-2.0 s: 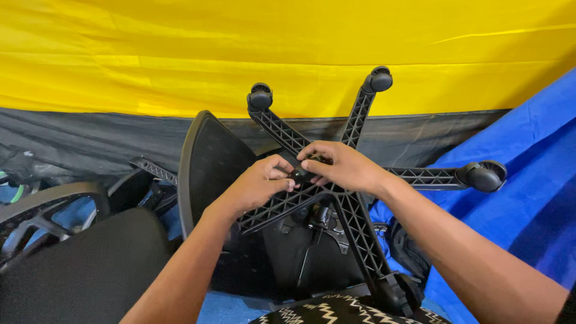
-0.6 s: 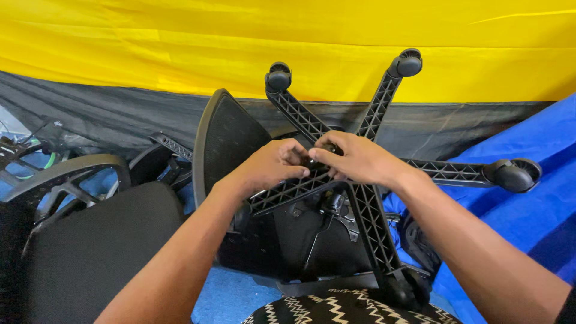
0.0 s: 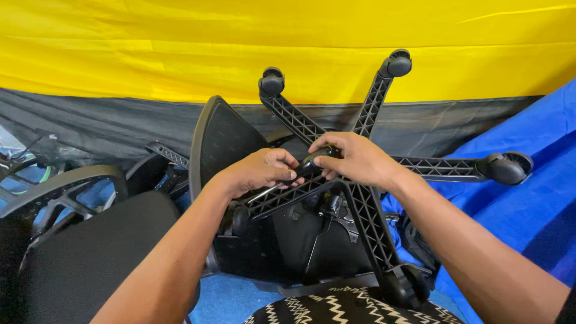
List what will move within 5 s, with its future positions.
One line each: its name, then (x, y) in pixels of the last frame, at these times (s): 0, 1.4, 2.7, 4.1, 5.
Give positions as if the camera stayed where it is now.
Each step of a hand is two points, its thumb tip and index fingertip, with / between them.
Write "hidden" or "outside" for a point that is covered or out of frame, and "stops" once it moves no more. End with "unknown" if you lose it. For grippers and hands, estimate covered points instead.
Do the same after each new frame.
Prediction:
black-handled screwdriver: (304, 170) (299, 155) (289, 156) (304, 169) (300, 162)
left hand: (296, 174)/(299, 170) (305, 175)/(301, 146) (293, 170)/(285, 151) (304, 186)/(302, 170) (302, 174)/(306, 161)
right hand: (315, 160)/(313, 156) (303, 138)/(319, 140) (295, 128)/(320, 151) (312, 147)/(326, 160) (311, 149)/(319, 151)

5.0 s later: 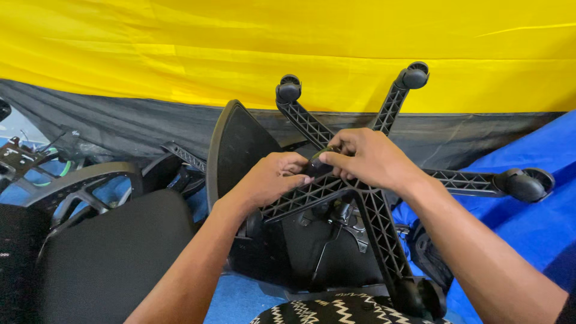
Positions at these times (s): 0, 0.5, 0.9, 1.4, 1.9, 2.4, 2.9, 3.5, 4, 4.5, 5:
black-handled screwdriver: (311, 169) (315, 171) (320, 175) (321, 183) (320, 174) (333, 181) (328, 176) (317, 170) (324, 175) stops
left hand: (314, 181)/(318, 169) (311, 184)/(315, 175) (314, 189)/(314, 173) (313, 196)/(313, 181) (316, 190)/(314, 169) (320, 194)/(324, 177) (311, 187)/(314, 186) (308, 179)/(317, 169) (316, 196)/(316, 170) stops
right hand: (323, 157)/(331, 159) (329, 168)/(330, 160) (333, 171)/(339, 165) (335, 169)/(340, 181) (335, 158)/(345, 175) (343, 165)/(352, 178) (342, 169)/(342, 164) (333, 163)/(341, 166) (339, 167)/(344, 177) (335, 164)/(350, 189) (333, 163)/(344, 187)

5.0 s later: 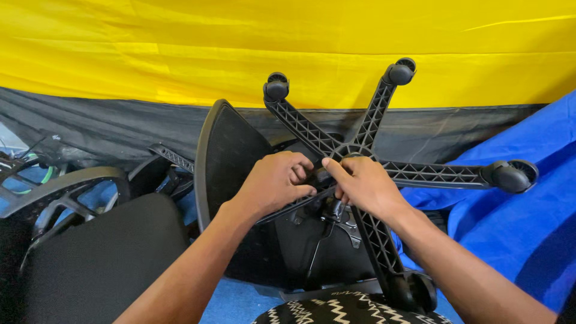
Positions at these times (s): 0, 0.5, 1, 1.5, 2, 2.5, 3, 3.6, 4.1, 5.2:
black-handled screwdriver: (317, 178) (305, 173) (290, 152) (274, 148) (276, 148) (278, 149) (271, 150) (270, 153) (265, 161) (309, 145)
left hand: (309, 193)/(307, 173) (311, 186)/(309, 164) (293, 164)/(291, 153) (275, 160)/(279, 151) (273, 163)/(270, 151) (276, 165)/(268, 153) (278, 166)/(265, 155) (268, 165)/(266, 152) (269, 172)/(272, 158) (314, 159)/(318, 135)
right hand: (327, 164)/(338, 187) (317, 154)/(325, 165) (297, 144)/(294, 138) (278, 126)/(269, 122) (275, 125)/(278, 117) (268, 125)/(284, 127) (264, 133)/(290, 127) (256, 132)/(279, 123) (257, 143)/(261, 137) (308, 118)/(307, 106)

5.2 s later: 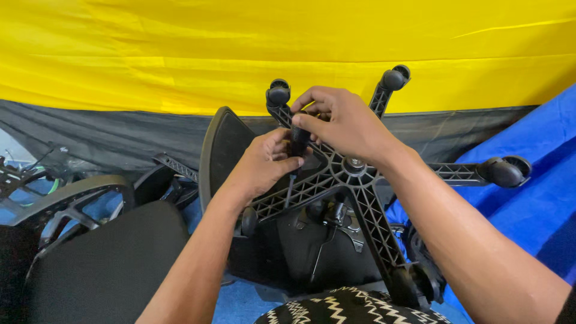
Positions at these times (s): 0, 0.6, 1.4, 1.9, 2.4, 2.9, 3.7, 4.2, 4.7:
black-handled screwdriver: (298, 148) (332, 135) (338, 141) (345, 141) (341, 144) (336, 147) (338, 141) (341, 143) (339, 137)
left hand: (303, 162)/(307, 139) (338, 146)/(340, 130) (346, 155)/(347, 139) (344, 154)/(341, 137) (342, 155)/(333, 138) (349, 161)/(342, 150) (347, 155)/(339, 136) (344, 156)/(336, 138) (351, 145)/(340, 131)
right hand: (294, 121)/(294, 111) (330, 111)/(330, 101) (339, 125)/(339, 116) (330, 133)/(340, 126) (331, 131)/(357, 130) (330, 137)/(351, 130) (328, 129)/(352, 129) (337, 134)/(343, 125) (340, 124)/(331, 117)

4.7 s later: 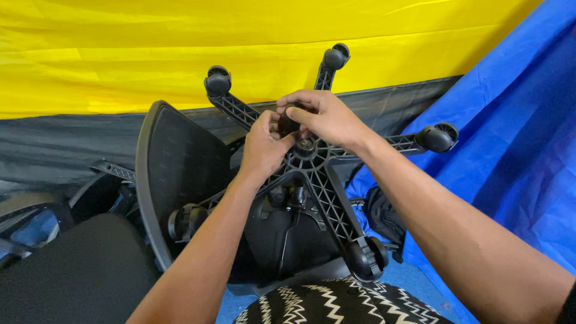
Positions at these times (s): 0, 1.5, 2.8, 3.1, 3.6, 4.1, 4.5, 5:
black-handled screwdriver: (289, 125) (286, 129) (292, 135) (285, 138) (294, 138) (299, 138) (295, 136) (287, 131)
left hand: (302, 132)/(290, 119) (285, 136)/(288, 125) (293, 146)/(285, 126) (290, 149)/(282, 132) (305, 152)/(296, 134) (307, 148)/(300, 132) (304, 147)/(296, 134) (296, 141)/(284, 135)
right hand: (286, 111)/(278, 105) (282, 114)/(290, 110) (300, 123)/(289, 115) (292, 133)/(296, 114) (289, 127)/(301, 120) (295, 129)/(307, 127) (288, 129)/(294, 124) (285, 128)/(278, 120)

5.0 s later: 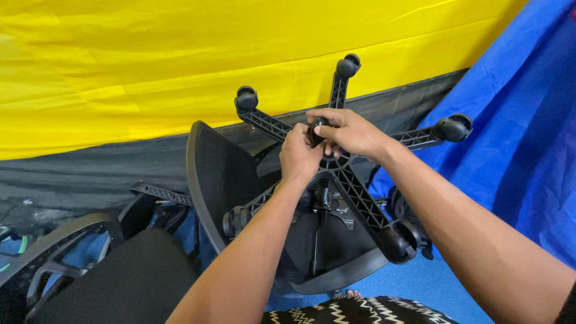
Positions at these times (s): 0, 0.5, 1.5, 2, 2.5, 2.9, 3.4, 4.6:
left hand: (325, 141)/(313, 137) (335, 143)/(317, 138) (315, 141)/(306, 126) (321, 139)/(315, 127) (320, 146)/(305, 131) (316, 145)/(309, 130) (315, 144)/(302, 123) (316, 143)/(301, 128)
right hand: (316, 130)/(308, 124) (315, 131)/(343, 122) (317, 124)/(307, 116) (320, 122)/(312, 118) (316, 128)/(307, 123) (317, 123)/(303, 117) (318, 126)/(310, 123) (313, 129)/(314, 121)

